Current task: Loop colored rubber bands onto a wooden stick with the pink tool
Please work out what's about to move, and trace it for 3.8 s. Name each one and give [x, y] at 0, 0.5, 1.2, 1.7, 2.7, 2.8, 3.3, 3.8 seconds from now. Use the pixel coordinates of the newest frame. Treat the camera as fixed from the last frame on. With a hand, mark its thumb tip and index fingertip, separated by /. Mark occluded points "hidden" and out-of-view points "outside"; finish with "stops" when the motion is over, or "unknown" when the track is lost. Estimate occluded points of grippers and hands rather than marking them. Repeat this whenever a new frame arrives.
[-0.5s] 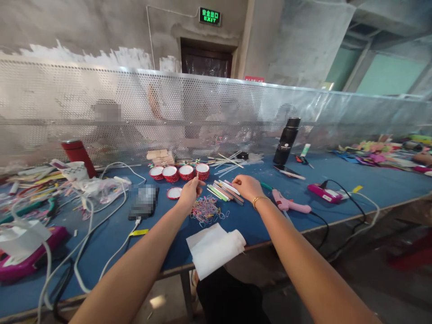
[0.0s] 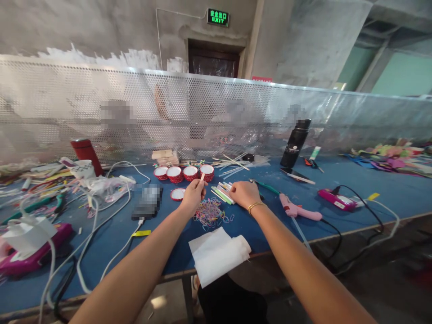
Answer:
wooden stick: [202, 179] [201, 179] [200, 182] [200, 179] [201, 179] [200, 178] [189, 174] [208, 182]
green hook tool: [220, 194] [220, 194] [220, 194] [220, 194] [221, 190] [225, 186] [254, 187] [235, 192]
left hand: [207, 180]/[206, 186] [207, 182]/[207, 186] [206, 189]/[207, 186] [201, 179]/[207, 183] [212, 180]/[207, 186] [213, 180]/[207, 188] [205, 175]/[200, 179] [220, 189]/[214, 190]
right hand: [229, 190]/[232, 195] [235, 189]/[236, 193] [242, 194]/[243, 198] [233, 193]/[233, 198] [230, 193]/[232, 195] [231, 187]/[232, 189] [243, 180]/[242, 187] [219, 194]/[221, 186]

